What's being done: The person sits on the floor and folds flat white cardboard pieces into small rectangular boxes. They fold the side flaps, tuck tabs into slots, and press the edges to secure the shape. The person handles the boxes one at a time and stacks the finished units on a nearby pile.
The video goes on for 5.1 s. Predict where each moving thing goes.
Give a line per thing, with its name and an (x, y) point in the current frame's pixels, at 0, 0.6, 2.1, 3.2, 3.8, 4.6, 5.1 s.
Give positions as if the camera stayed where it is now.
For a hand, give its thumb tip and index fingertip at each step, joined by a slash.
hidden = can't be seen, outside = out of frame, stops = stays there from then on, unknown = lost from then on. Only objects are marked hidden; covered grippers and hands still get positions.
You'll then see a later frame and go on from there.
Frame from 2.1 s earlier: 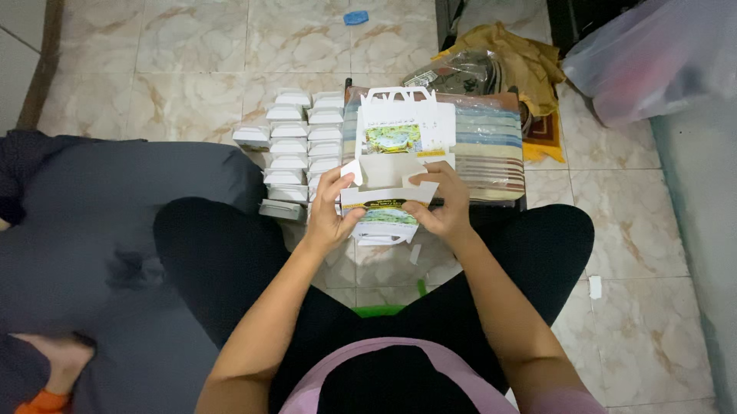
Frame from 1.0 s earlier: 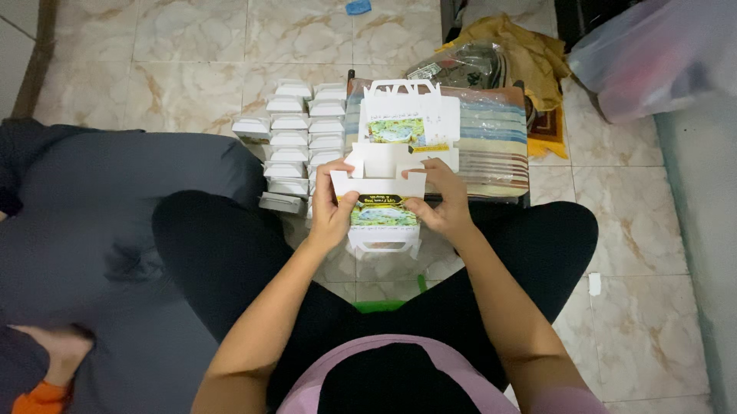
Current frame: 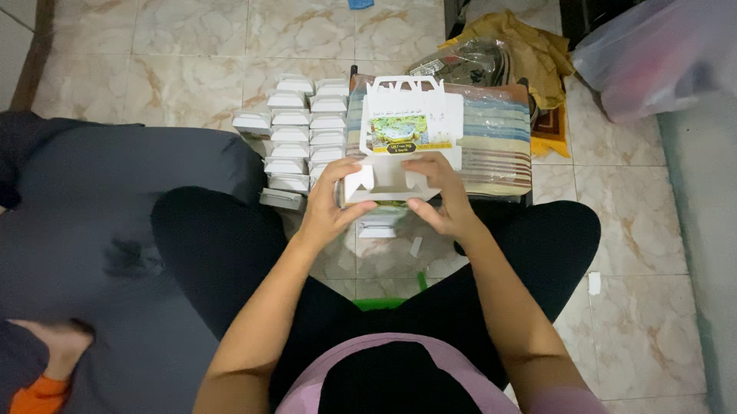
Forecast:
white printed cardboard handle box: (387, 190) (385, 181) (400, 176) (383, 174) (389, 193) (381, 195) (381, 196)
left hand: (373, 205)/(353, 169) (369, 191)/(353, 167) (373, 221)/(341, 127) (394, 205)/(344, 149) (366, 183)/(359, 169) (361, 174)/(366, 171) (368, 182)/(367, 179)
right hand: (409, 201)/(407, 168) (407, 189)/(421, 160) (397, 229)/(440, 126) (404, 188)/(406, 171) (420, 182)/(419, 178) (398, 183)/(400, 167) (400, 180)/(399, 173)

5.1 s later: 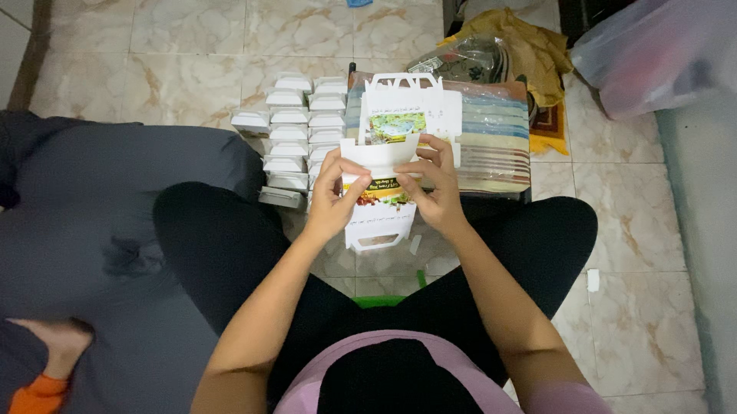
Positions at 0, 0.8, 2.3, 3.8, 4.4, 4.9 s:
white printed cardboard handle box: (380, 193) (366, 161) (370, 175) (373, 201) (378, 200) (376, 171)
left hand: (367, 179)/(366, 176) (370, 181)/(321, 143) (396, 208)/(316, 150) (346, 164)/(345, 162) (371, 185)/(364, 182) (374, 190)/(369, 171)
right hand: (399, 177)/(398, 170) (360, 217)/(409, 152) (383, 196)/(390, 163) (383, 195)/(382, 176) (390, 189)/(390, 179) (417, 164)/(425, 138)

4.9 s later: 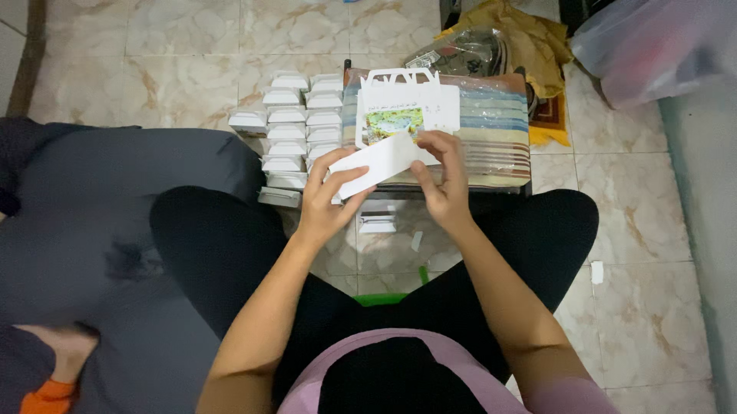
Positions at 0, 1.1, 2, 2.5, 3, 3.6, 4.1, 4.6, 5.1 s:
white printed cardboard handle box: (372, 169) (371, 166) (373, 185) (374, 167) (375, 168) (379, 172) (376, 175) (371, 184) (372, 186)
left hand: (371, 188)/(365, 169) (367, 199)/(379, 182) (366, 196)/(360, 175) (354, 173)/(331, 134) (340, 169)/(332, 151) (336, 173)/(331, 150) (336, 174)/(337, 150) (329, 183)/(340, 167) (362, 200)/(334, 148)
right hand: (414, 162)/(421, 135) (415, 157)/(418, 152) (387, 189)/(407, 166) (385, 187)/(410, 157) (378, 201)/(387, 192) (375, 209)/(384, 191) (372, 210)/(387, 190) (378, 215)/(410, 192) (407, 199)/(422, 162)

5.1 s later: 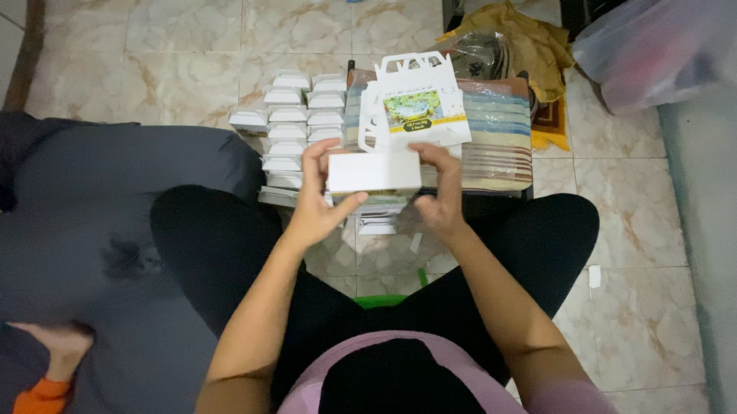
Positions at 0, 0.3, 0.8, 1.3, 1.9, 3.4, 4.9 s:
white printed cardboard handle box: (374, 181) (342, 156) (339, 149) (369, 152) (383, 161) (383, 194) (376, 194)
left hand: (364, 195)/(336, 142) (323, 158)/(289, 127) (293, 137)/(294, 129) (309, 141)/(319, 135) (364, 181)/(348, 144) (369, 196)/(367, 167) (366, 181)/(352, 156)
right hand: (410, 194)/(425, 157) (408, 147)/(422, 119) (411, 170)/(410, 126) (413, 164)/(415, 143) (449, 146)/(426, 137) (397, 198)/(396, 174) (399, 181)/(401, 163)

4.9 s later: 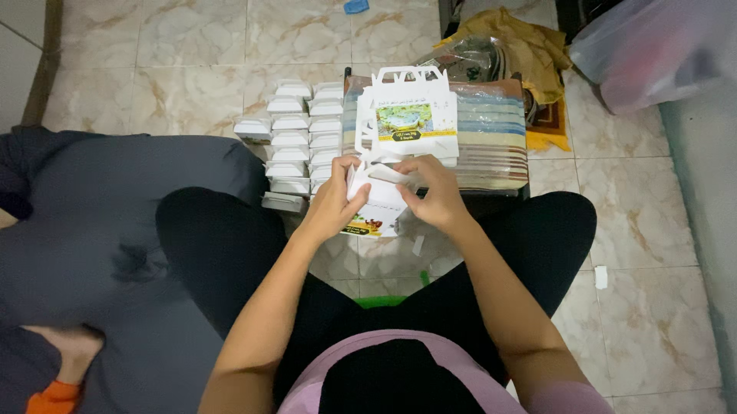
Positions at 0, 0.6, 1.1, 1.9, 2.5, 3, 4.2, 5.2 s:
white printed cardboard handle box: (377, 200) (372, 198) (373, 199) (358, 160) (382, 165) (371, 178) (387, 166) (383, 172)
left hand: (367, 188)/(353, 164) (360, 179)/(347, 157) (365, 184)/(353, 159) (340, 165)/(312, 144) (344, 185)/(343, 141) (368, 206)/(326, 133) (359, 165)/(341, 138) (352, 172)/(351, 164)
right hand: (399, 187)/(400, 169) (390, 188)/(378, 171) (391, 193)/(383, 179) (394, 178)/(428, 133) (414, 164)/(416, 147) (409, 161)/(392, 152) (412, 162)/(420, 141) (408, 171)/(411, 163)

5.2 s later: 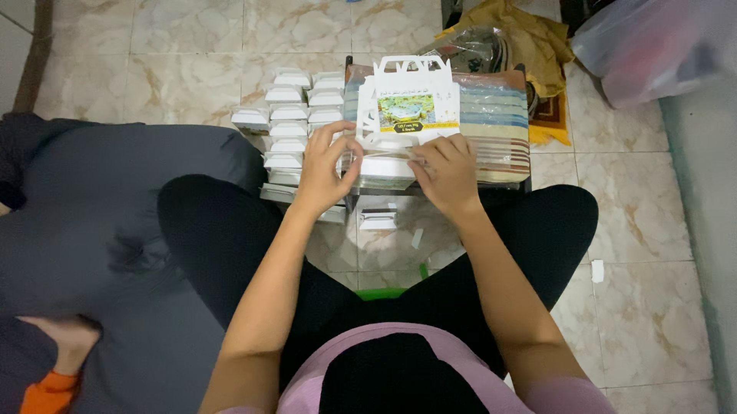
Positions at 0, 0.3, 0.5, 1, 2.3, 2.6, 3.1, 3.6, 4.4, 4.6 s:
left hand: (356, 163)/(355, 154) (358, 163)/(357, 157) (360, 156)/(349, 136) (364, 157)/(356, 148) (373, 157)/(366, 153) (373, 156)/(366, 150) (373, 166)/(364, 147) (374, 157)/(362, 146) stops
right hand: (411, 163)/(415, 155) (410, 162)/(413, 155) (414, 156)/(427, 137) (416, 153)/(422, 147) (406, 147)/(403, 143) (385, 153)/(383, 143) (385, 150)/(384, 144) (420, 152)/(419, 128) (416, 154)/(418, 150) (415, 153)/(417, 150)

